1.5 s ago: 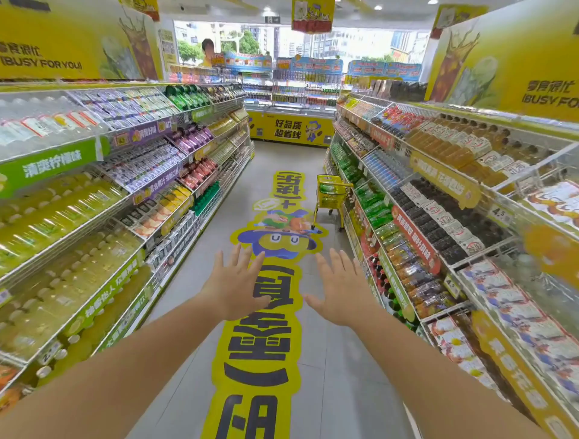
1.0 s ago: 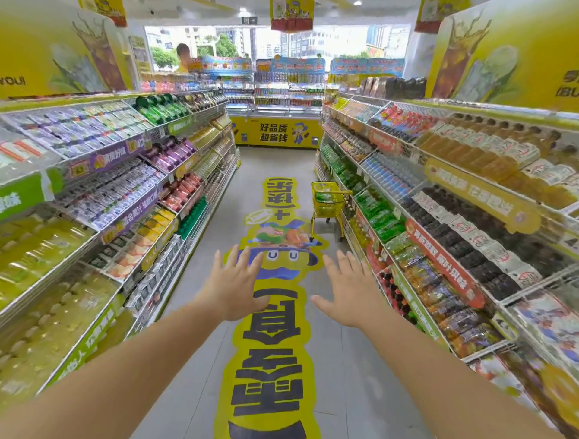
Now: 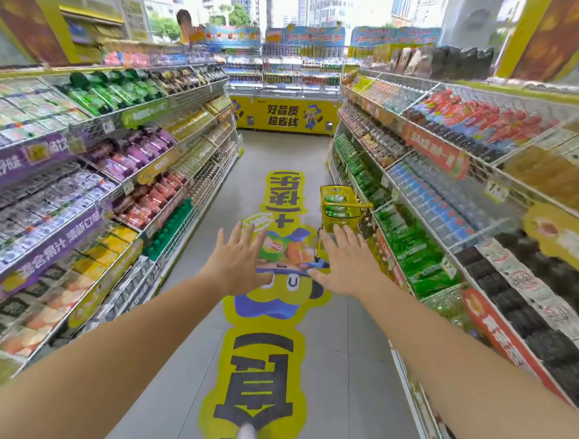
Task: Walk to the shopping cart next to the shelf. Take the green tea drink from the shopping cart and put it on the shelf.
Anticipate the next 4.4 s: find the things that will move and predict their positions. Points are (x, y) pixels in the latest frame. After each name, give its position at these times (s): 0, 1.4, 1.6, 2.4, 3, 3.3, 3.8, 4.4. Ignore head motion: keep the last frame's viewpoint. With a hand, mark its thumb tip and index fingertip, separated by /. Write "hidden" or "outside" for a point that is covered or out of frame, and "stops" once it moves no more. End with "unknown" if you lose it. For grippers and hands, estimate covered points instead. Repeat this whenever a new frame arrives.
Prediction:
left hand: (275, 271)/(263, 224) (297, 159)/(294, 144) (301, 153)/(297, 139) (312, 138)/(316, 129) (333, 153)/(342, 146) (337, 161)/(347, 157) (331, 180)/(343, 179) (334, 196)/(341, 195)
right hand: (308, 267)/(323, 226) (314, 162)/(322, 151) (315, 156)/(324, 148) (318, 142)/(330, 137) (339, 158)/(351, 161) (340, 167)/(352, 171) (336, 186)/(346, 191) (337, 201)/(342, 210)

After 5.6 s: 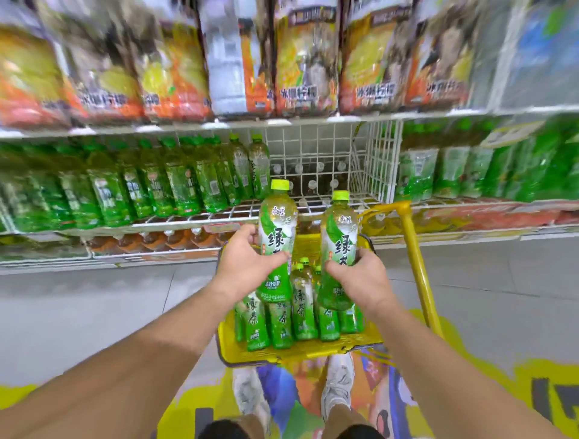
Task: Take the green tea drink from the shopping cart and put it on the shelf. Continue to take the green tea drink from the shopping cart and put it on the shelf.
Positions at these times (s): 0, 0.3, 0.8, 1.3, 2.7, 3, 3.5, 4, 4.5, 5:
green tea bottle: (277, 242) (256, 225) (282, 203) (300, 182) (284, 166) stops
green tea bottle: (338, 251) (334, 227) (344, 198) (341, 178) (304, 163) (301, 164) (301, 165) (301, 164) (301, 162) (302, 167)
left hand: (290, 257)/(273, 243) (271, 243)/(253, 223) (295, 214)/(275, 206) (309, 183)/(300, 185) (289, 169)/(281, 168) (288, 168)/(279, 175) (288, 174)/(279, 179) (287, 178)/(278, 183) (284, 192)/(277, 170) (289, 207)/(277, 166)
right hand: (325, 262)/(340, 259) (314, 243)/(332, 235) (330, 212)/(343, 212) (332, 177)/(348, 172) (298, 170)/(303, 169) (295, 171)/(300, 170) (298, 177)/(301, 178) (297, 176)/(302, 182) (296, 191)/(306, 177) (296, 192)/(306, 158)

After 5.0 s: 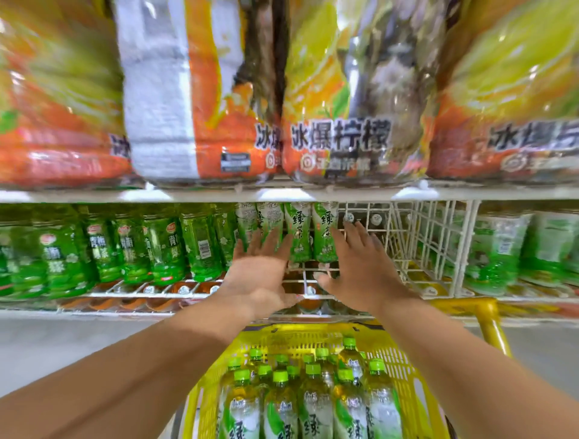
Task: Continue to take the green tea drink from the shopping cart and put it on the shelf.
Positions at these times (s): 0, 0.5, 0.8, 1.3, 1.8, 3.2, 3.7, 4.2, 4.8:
green tea bottle: (281, 413) (281, 413) (281, 413) (281, 413) (281, 413) (282, 425) (293, 417) (302, 433) (356, 406)
green tea bottle: (349, 410) (349, 410) (349, 410) (349, 410) (349, 410) (354, 435) outside outside outside
left hand: (304, 293)/(291, 229) (303, 335)/(296, 244) (306, 398)/(294, 288) outside/(271, 426) outside/(256, 417) outside outside outside outside
right hand: (316, 271)/(333, 220) (319, 308)/(357, 256) (332, 379)/(371, 316) outside outside/(367, 438) outside outside outside outside

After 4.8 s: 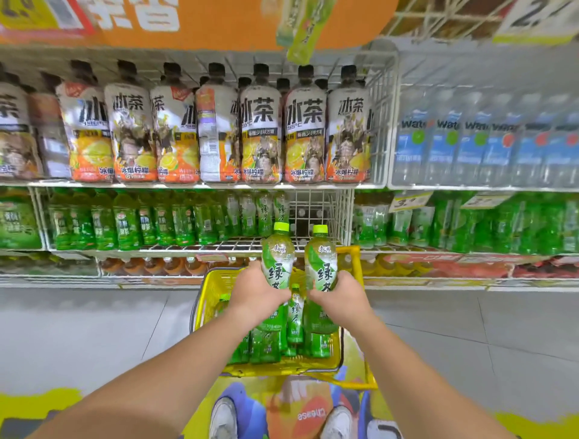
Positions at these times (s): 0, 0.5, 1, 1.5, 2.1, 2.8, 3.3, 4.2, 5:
green tea bottle: (277, 276) (298, 260) (290, 232) (296, 217) (302, 211) (301, 207) (303, 209) stops
green tea bottle: (321, 279) (342, 253) (323, 231) (322, 213) (320, 205) stops
left hand: (289, 293)/(273, 278) (310, 273)/(293, 266) (298, 244)/(290, 238) (303, 225)/(290, 228) (306, 219)/(298, 216) (305, 217)/(294, 212) (307, 221)/(299, 221) (306, 224)/(299, 229) (305, 233)/(291, 222)
right hand: (310, 290)/(329, 288) (334, 264)/(351, 261) (313, 238)/(330, 237) (312, 220)/(328, 220) (312, 211)/(320, 212) (311, 215)/(317, 217) (313, 219)/(322, 220) (312, 224)/(322, 224) (317, 231)/(323, 216)

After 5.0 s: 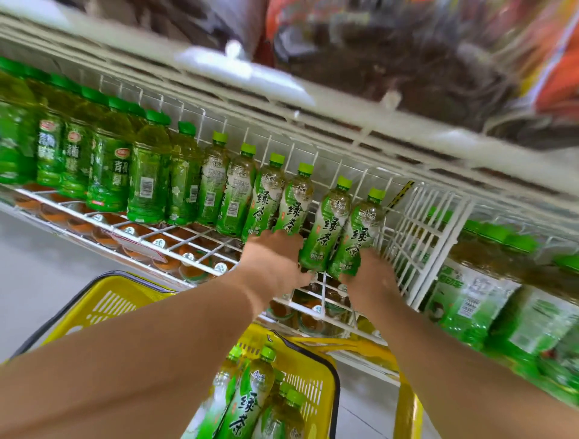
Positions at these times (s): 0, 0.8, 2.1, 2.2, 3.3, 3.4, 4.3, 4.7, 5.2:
green tea bottle: hidden hidden hidden hidden (46, 421) (46, 421) (94, 401) (95, 406) (52, 404)
green tea bottle: hidden hidden (183, 430) (183, 430) (183, 430) (183, 430) (180, 431) (175, 434) outside
left hand: (316, 273)/(298, 240) (235, 333)/(251, 216) outside outside outside/(58, 388) outside/(69, 385) (106, 423)/(85, 390) (102, 426)/(83, 400) outside/(53, 395)
right hand: (341, 276)/(363, 250) (308, 316)/(347, 255) outside outside outside outside outside/(197, 429) outside outside

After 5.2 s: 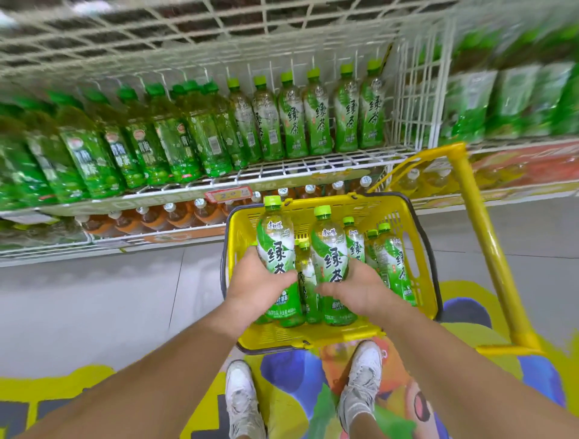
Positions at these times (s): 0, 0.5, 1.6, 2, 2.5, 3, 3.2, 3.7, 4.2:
green tea bottle: (279, 262) (215, 259) (115, 179) (211, 156) (241, 143) (251, 118) stops
green tea bottle: (331, 265) (339, 258) (297, 171) (313, 146) (299, 133) (292, 116) (289, 119) (288, 121) (282, 120)
left hand: (296, 272)/(274, 260) (249, 292)/(214, 258) (166, 210)/(118, 177) (242, 168)/(213, 157) (261, 152)/(244, 153) (262, 127)/(248, 123) (266, 129)/(251, 126) (265, 130)/(244, 127) (263, 139)/(248, 135)
right hand: (312, 291)/(328, 280) (303, 308)/(326, 291) (256, 221)/(290, 184) (302, 176)/(315, 172) (284, 148)/(299, 139) (278, 126)/(294, 126) (272, 129)/(290, 134) (272, 137)/(295, 124) (278, 140)/(289, 126)

